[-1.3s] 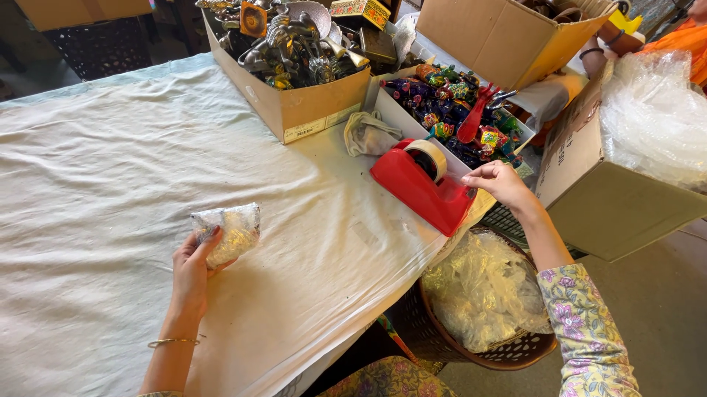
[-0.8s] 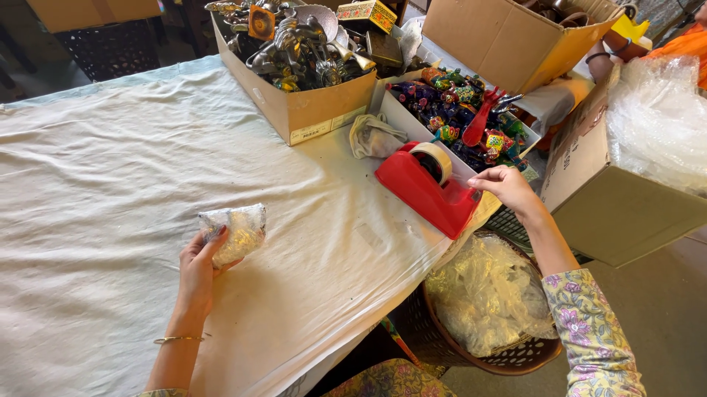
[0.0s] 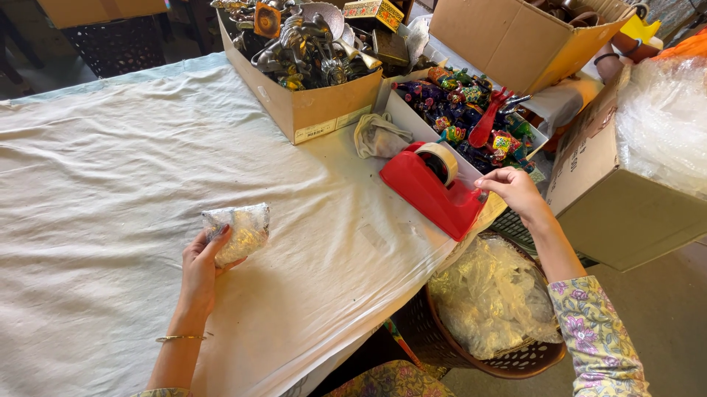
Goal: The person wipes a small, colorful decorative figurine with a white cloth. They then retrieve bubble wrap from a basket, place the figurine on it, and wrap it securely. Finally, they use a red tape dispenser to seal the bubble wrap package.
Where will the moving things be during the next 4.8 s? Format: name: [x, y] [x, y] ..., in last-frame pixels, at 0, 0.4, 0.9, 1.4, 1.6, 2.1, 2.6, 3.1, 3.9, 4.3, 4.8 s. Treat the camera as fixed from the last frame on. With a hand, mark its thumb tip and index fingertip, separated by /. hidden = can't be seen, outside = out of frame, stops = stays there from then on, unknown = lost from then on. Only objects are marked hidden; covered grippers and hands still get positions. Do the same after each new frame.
strip of clear tape: [468, 179] [469, 178] [470, 178] [470, 180] [471, 179] [470, 180] [470, 180] [485, 186] [486, 207] stops
right hand: [479, 183]/[479, 183] [480, 181]/[478, 184] [482, 181]/[481, 182] [483, 180]/[480, 182] [483, 180]/[481, 183] [486, 180]/[480, 185] [490, 173]/[487, 183] [499, 187]/[499, 172] [499, 209]/[514, 206] [499, 210]/[512, 208] [490, 214]/[508, 214]

